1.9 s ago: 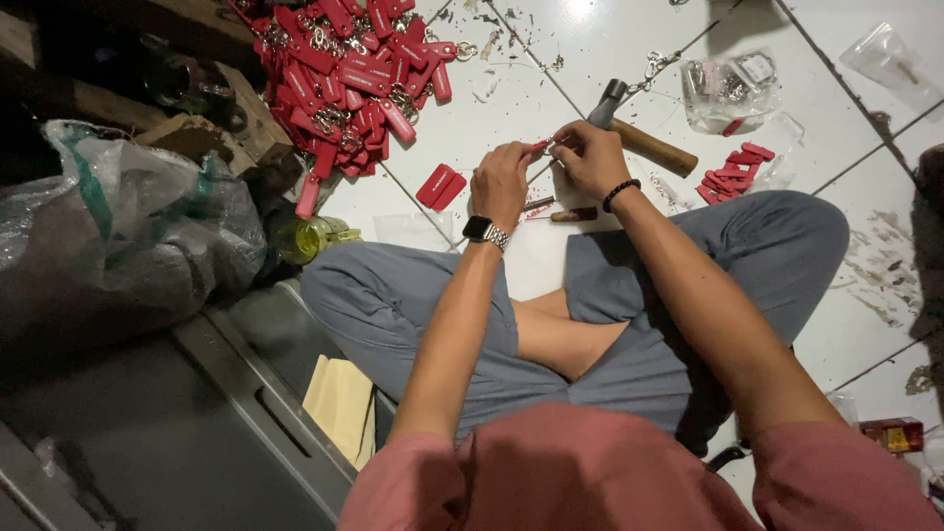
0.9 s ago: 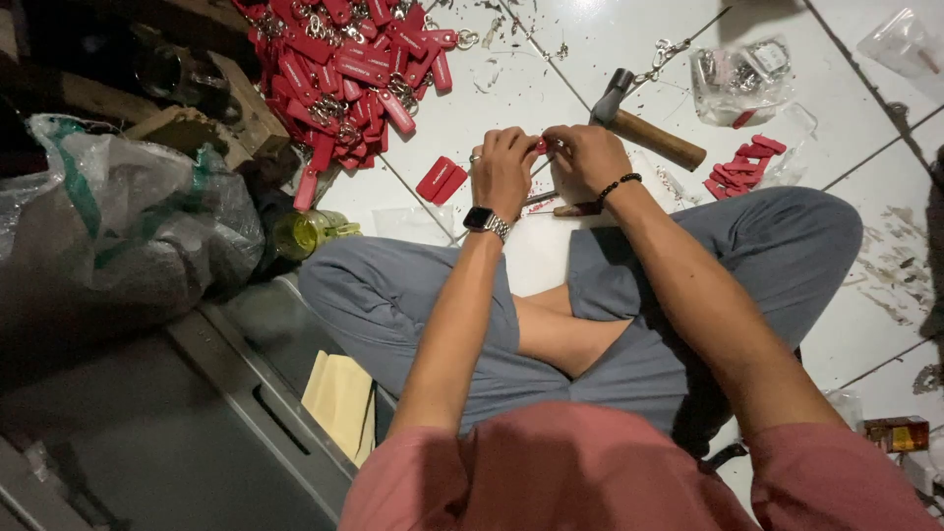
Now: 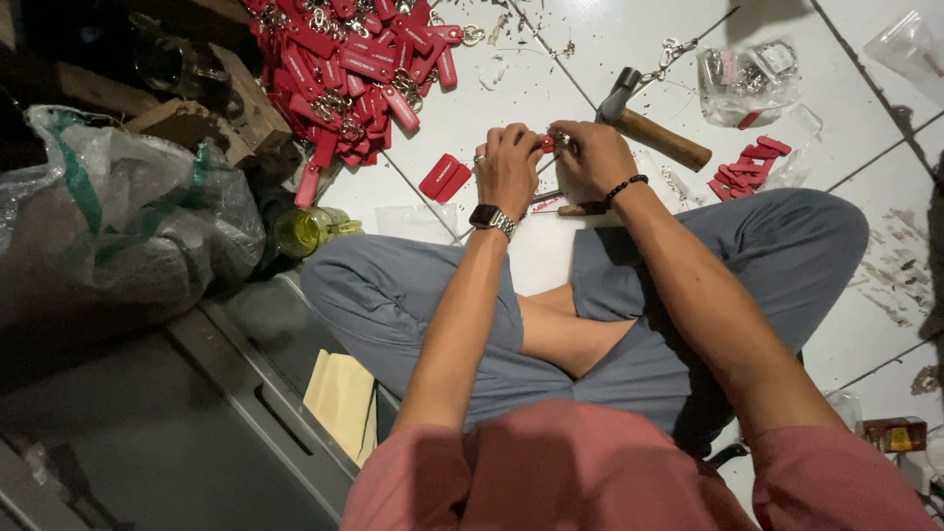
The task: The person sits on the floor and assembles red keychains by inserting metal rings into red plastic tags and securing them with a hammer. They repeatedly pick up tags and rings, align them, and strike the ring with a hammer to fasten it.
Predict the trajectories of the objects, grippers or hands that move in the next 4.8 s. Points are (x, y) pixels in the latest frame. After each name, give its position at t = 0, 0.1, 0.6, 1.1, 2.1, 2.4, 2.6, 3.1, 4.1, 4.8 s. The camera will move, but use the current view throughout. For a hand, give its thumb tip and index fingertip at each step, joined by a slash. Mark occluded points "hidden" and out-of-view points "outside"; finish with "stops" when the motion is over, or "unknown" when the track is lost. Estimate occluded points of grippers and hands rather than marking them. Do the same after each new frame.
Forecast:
hammer with wooden handle: (655, 136) (655, 136) (655, 136) (655, 136) (655, 136) (655, 136) (655, 136) (655, 136) (655, 136) (633, 114)
metal punch rod: (543, 198) (543, 198) (543, 198) (553, 196) (551, 135) stops
left hand: (541, 151)/(543, 143) (541, 151)/(543, 143) (541, 150)/(540, 143) (546, 199)/(544, 190) (553, 142)/(548, 125) (552, 143)/(550, 124) (553, 146)/(551, 129) stops
right hand: (563, 147)/(554, 128) (561, 147)/(552, 134) (562, 150)/(551, 134) (558, 148)/(550, 138) (561, 153)/(554, 140) (561, 153)/(555, 137) (561, 150)/(563, 134) (566, 151)/(559, 134) (570, 149)/(561, 134) (629, 127)/(645, 115)

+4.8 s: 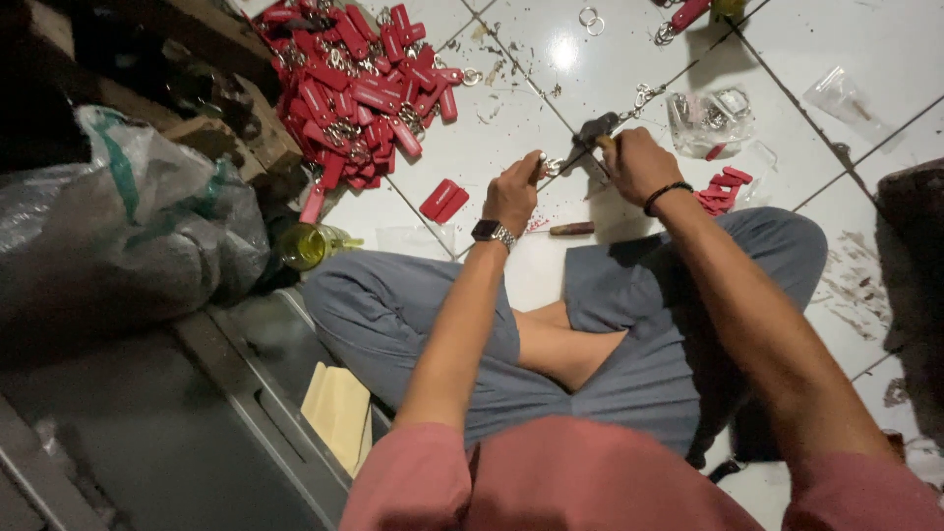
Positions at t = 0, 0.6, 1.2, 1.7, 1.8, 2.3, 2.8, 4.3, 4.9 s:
red keychain with metal ring: (546, 168) (546, 168) (547, 170) (545, 174) (547, 177) (551, 167) (539, 171) (546, 193) (542, 200)
hammer with wooden handle: (611, 149) (591, 164) (577, 162) (574, 171) (579, 158) (589, 161) (610, 149) (627, 163) (627, 163)
metal punch rod: (538, 159) (539, 159) (536, 161) (533, 164) (537, 168) (540, 160) (508, 158) hidden hidden
left hand: (542, 170)/(543, 160) (542, 167)/(543, 154) (541, 171)/(542, 164) (539, 174)/(539, 166) (532, 178)/(538, 166) (538, 173)/(540, 161) (524, 163)/(519, 158) (548, 195)/(553, 194) (550, 200)/(554, 196)
right hand: (608, 158)/(621, 148) (586, 174)/(599, 181) (572, 174)/(589, 181) (572, 179)/(588, 187) (576, 172)/(593, 174) (580, 176)/(595, 187) (607, 157)/(623, 162) (559, 180)/(560, 177) (563, 173)/(564, 163)

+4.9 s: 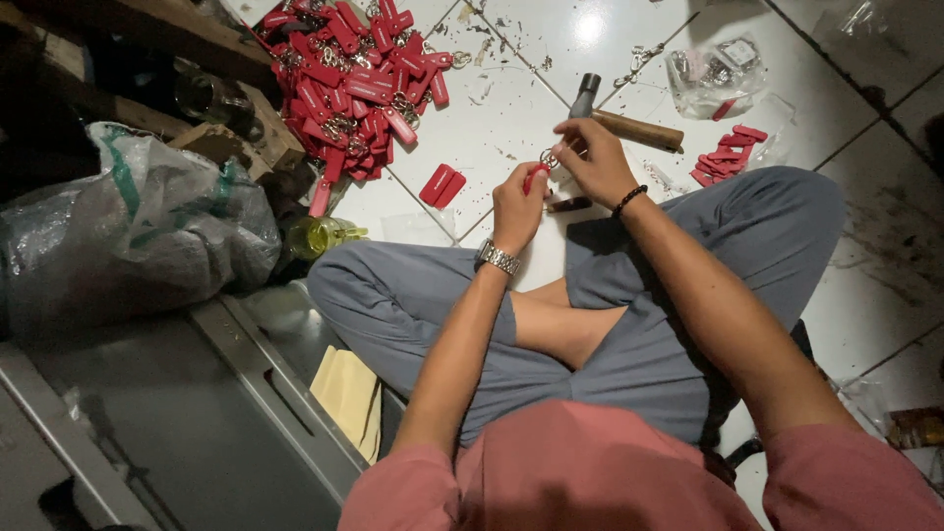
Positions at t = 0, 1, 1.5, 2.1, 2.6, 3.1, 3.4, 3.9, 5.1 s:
red keychain with metal ring: (535, 174) (546, 167) (541, 170) (538, 161) (547, 161) (532, 165) (531, 153) outside hidden
hammer with wooden handle: (628, 128) (628, 128) (628, 128) (628, 128) (628, 128) (628, 128) (628, 128) (628, 128) (603, 125)
left hand: (542, 173)/(548, 169) (545, 168)/(555, 163) (548, 173)/(555, 169) (538, 162)/(547, 164) (544, 160)/(553, 153) (515, 133)/(526, 125) (510, 125)/(521, 119) (526, 125)/(532, 116) (459, 179)/(463, 164)
right hand: (555, 145)/(556, 134) (560, 144)/(562, 139) (552, 153)/(553, 146) (565, 124)/(565, 121) (562, 132)/(558, 138) (541, 164)/(537, 162) (541, 161)/(535, 157) outside (607, 129)/(600, 125)

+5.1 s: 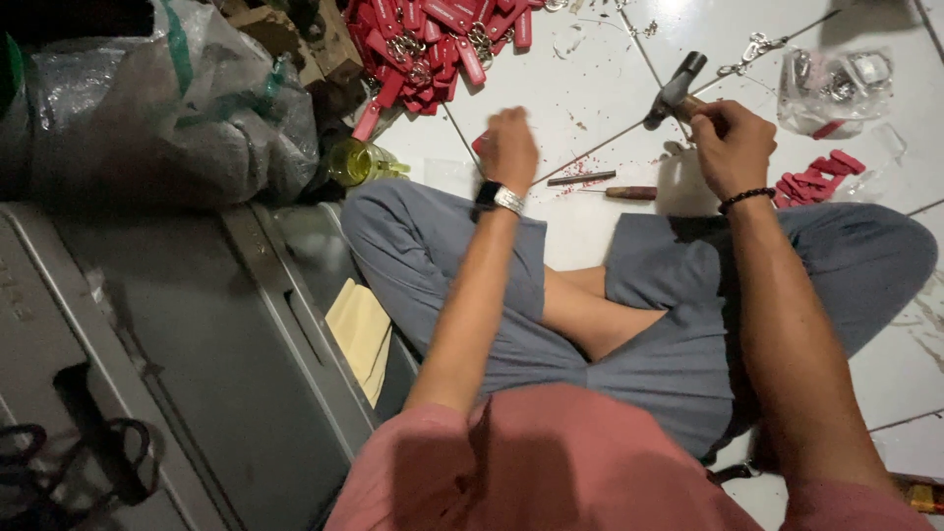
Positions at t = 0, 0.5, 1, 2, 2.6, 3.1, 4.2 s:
hammer with wooden handle: (698, 114) (721, 127) stops
awl with brown handle: (628, 193) (628, 193) (637, 197) (638, 169) (640, 175) (638, 186) (642, 172)
red tag without ring: (481, 143) (515, 134) (584, 136) (602, 142) (621, 160) (571, 123) (621, 154)
left hand: (522, 134)/(530, 118) (495, 130)/(498, 114) (570, 143)/(559, 131) (598, 144)/(607, 125) (611, 164)/(629, 145) (566, 129)/(564, 110) (626, 158)/(632, 146)
right hand: (703, 119)/(696, 112) (684, 133)/(676, 127) (634, 186)/(632, 177) (626, 169)/(626, 146) (631, 175)/(630, 162) (626, 192)/(635, 176) (637, 156)/(631, 156)

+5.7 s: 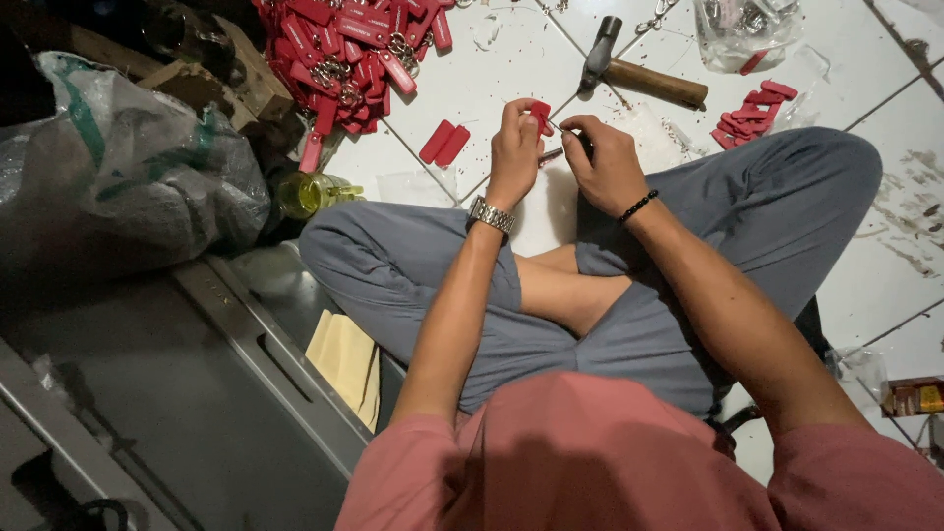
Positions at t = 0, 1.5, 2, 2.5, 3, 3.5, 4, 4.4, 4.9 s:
red tag without ring: (538, 118) (559, 117) (559, 127) (539, 133) (488, 114) (531, 115) (532, 113) (533, 118) (531, 126)
left hand: (528, 120)/(539, 109) (556, 129)/(559, 107) (552, 126)/(553, 116) (534, 125)/(539, 116) (483, 109)/(480, 95) (525, 119)/(533, 102) (524, 119)/(533, 103) (523, 121)/(534, 108) (523, 127)/(535, 115)
right hand: (568, 133)/(563, 124) (576, 121)/(578, 102) (573, 126)/(569, 124) (572, 134)/(563, 139) (582, 130)/(576, 122) (560, 134)/(552, 116) (559, 132)/(551, 115) (559, 134)/(552, 120) (566, 140)/(553, 127)

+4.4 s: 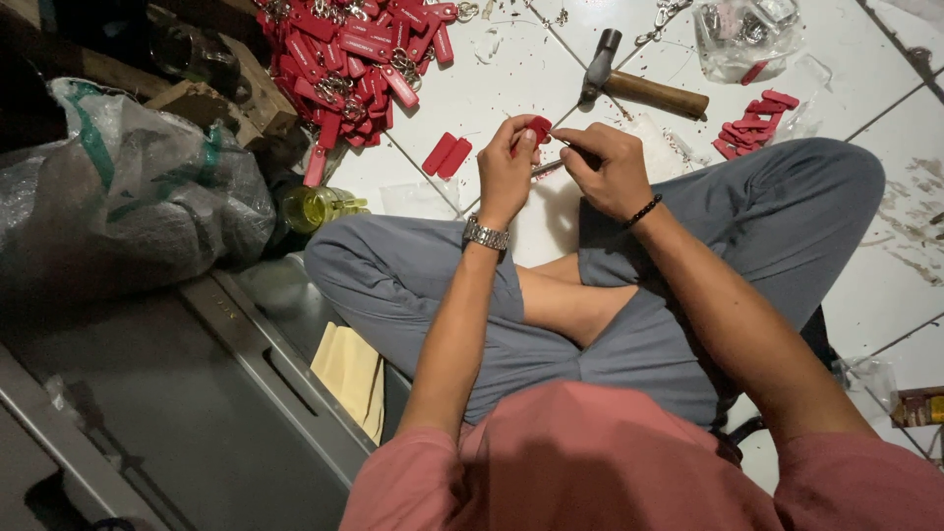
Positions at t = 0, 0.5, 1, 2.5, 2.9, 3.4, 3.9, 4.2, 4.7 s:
red tag without ring: (535, 131) (534, 139) (537, 143) (541, 134) (546, 137) (550, 136) (555, 136) (547, 130) (495, 127)
left hand: (526, 134)/(537, 121) (526, 140)/(537, 128) (526, 145)/(539, 133) (535, 137)/(543, 123) (534, 140)/(548, 128) (547, 150)/(563, 140) (561, 147)/(553, 141) (553, 138)/(551, 120) (481, 125)/(493, 110)
right hand: (562, 147)/(555, 133) (568, 153)/(555, 141) (571, 160)/(553, 145) (569, 150)/(560, 137) (569, 152)/(562, 142) (567, 158)/(572, 154) (570, 142)/(576, 130) (574, 139)/(572, 135) (572, 140)/(565, 141)

